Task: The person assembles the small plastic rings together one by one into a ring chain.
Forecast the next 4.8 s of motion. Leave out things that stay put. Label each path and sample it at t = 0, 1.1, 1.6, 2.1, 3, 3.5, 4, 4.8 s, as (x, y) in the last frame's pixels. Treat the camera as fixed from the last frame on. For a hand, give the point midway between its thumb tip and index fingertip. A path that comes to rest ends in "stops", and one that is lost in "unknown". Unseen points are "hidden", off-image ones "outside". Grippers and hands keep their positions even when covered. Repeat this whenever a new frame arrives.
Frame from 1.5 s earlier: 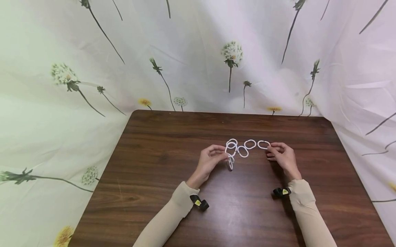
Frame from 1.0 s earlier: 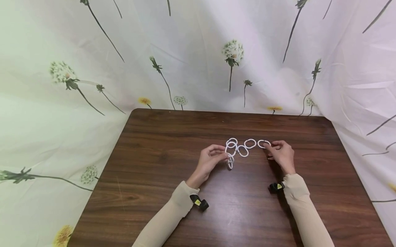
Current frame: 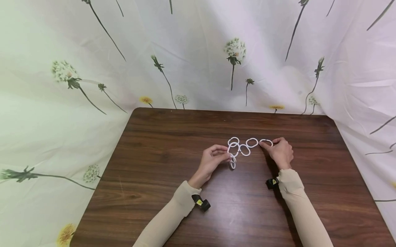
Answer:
white plastic ring: (266, 143) (266, 142) (265, 143) (261, 146) (254, 149) (249, 152) stops
right hand: (258, 143) (258, 142) (259, 141) (255, 143) (248, 147) (245, 149) (242, 150) (241, 150)

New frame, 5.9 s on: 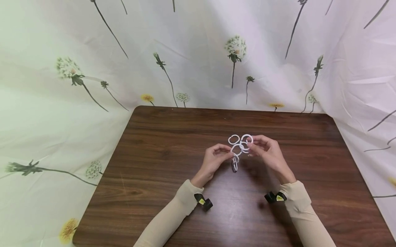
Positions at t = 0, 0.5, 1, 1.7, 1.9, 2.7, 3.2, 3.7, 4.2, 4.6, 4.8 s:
white plastic ring chain: (236, 158) (236, 155) (236, 150) (235, 148) (235, 148) (232, 149) (231, 151) stops
white plastic ring: (246, 142) (244, 138) (244, 136) (241, 135) (241, 136) (239, 138) (236, 138) stops
left hand: (224, 152) (225, 151) (223, 144) (226, 140) (226, 139) (225, 141) (223, 142) stops
right hand: (240, 143) (237, 141) (237, 138) (234, 138) (239, 134) (251, 130) (250, 135) (247, 138) (245, 138) stops

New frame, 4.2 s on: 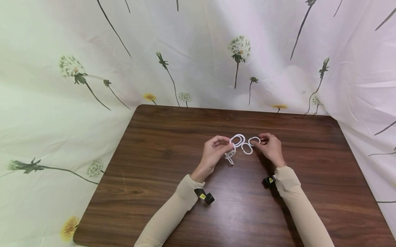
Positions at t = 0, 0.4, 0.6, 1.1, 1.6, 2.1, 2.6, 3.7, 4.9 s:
white plastic ring: (254, 141) (254, 141) (254, 142) (256, 142) (257, 142) (258, 143) (259, 141) (255, 135) (245, 137)
right hand: (247, 139) (246, 140) (246, 140) (248, 140) (248, 141) (251, 141) (253, 139) (248, 132) (238, 135)

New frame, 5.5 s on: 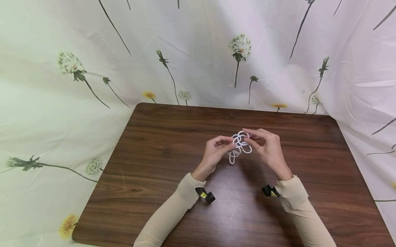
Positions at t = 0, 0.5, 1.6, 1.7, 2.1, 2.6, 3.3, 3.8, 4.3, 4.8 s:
white plastic ring: (243, 137) (242, 137) (240, 138) (241, 137) (246, 132) (247, 129) (246, 127) (245, 127) (242, 130) (239, 130)
left hand: (226, 143) (226, 143) (228, 143) (228, 143) (225, 143) (225, 144) (224, 139) (226, 134) stops
right hand: (236, 135) (235, 136) (233, 136) (234, 135) (238, 131) (240, 127) (240, 125) (239, 126) (236, 128) (241, 127)

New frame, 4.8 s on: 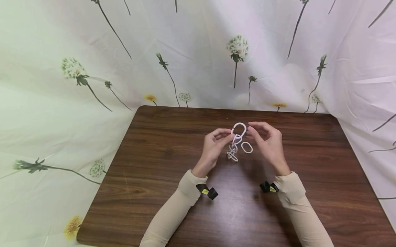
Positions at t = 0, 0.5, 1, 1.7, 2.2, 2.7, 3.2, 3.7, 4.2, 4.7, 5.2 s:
white plastic ring chain: (233, 150) (228, 149) stops
white plastic ring: (236, 141) (230, 140) (227, 141) (226, 141) (225, 141) (224, 142) (224, 142) (223, 142) (223, 142) (223, 142) (227, 143)
white plastic ring: (239, 130) (232, 129) (229, 130) (228, 131) (227, 131) (226, 132) (226, 132) (225, 132) (225, 131) (226, 132) (230, 135)
white plastic ring: (247, 148) (247, 148) (247, 148) (247, 146) (247, 146) (246, 146) (247, 146) (246, 145) (249, 142) (248, 134) (243, 130)
left hand: (225, 134) (219, 134) (216, 134) (215, 134) (214, 135) (213, 135) (213, 136) (213, 135) (212, 134) (212, 135) (216, 138)
right hand: (241, 126) (246, 131) (244, 138) (241, 143) (239, 144) (239, 145) (238, 145) (238, 146) (242, 140) (242, 132) (238, 128)

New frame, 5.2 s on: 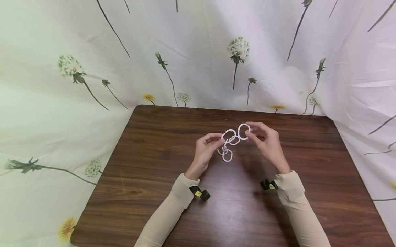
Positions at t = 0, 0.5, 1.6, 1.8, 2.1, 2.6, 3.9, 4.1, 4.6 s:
white plastic ring: (244, 132) (240, 132) (236, 133) (236, 134) (236, 134) (239, 131) (238, 126) (238, 126) (234, 126)
left hand: (215, 139) (217, 140) (220, 139) (220, 140) (221, 140) (219, 141) (220, 141) (219, 138) (220, 129)
right hand: (238, 129) (234, 131) (230, 133) (229, 133) (230, 134) (233, 130) (234, 123) (233, 123) (230, 124)

